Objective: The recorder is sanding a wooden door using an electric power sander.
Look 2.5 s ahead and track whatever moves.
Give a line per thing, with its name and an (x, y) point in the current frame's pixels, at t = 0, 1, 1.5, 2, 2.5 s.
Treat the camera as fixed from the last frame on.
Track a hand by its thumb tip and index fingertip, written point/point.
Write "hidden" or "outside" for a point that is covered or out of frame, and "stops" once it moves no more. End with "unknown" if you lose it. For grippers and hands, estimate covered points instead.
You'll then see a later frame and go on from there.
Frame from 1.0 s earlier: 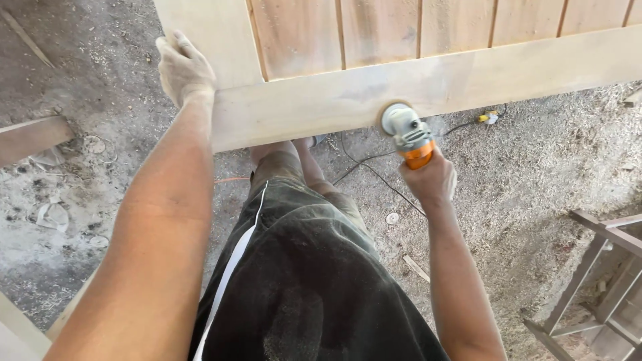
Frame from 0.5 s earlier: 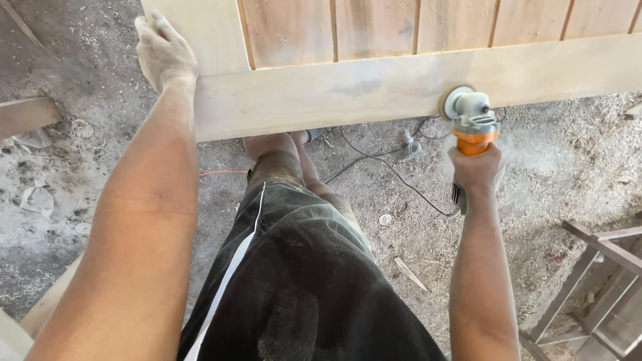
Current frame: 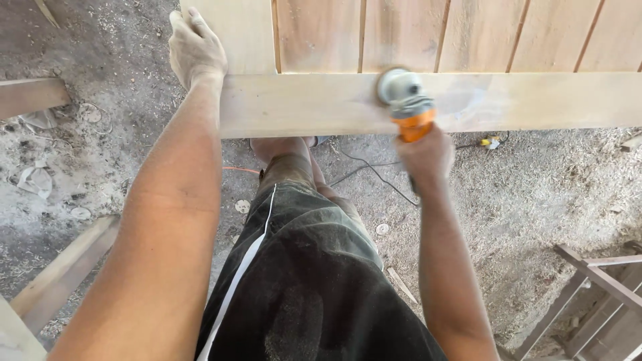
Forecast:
orange and gray electric sander: (408, 104) (439, 120) (339, 102) (395, 104) (499, 109)
left hand: (188, 10)/(196, 25) (186, 9)/(193, 24) (185, 16)/(193, 32) (186, 18)/(191, 34) (186, 22)/(193, 38)
right hand: (400, 141)/(418, 135) (428, 151)/(441, 147) (348, 134)/(363, 124) (394, 135)/(409, 122) (479, 137)/(489, 137)

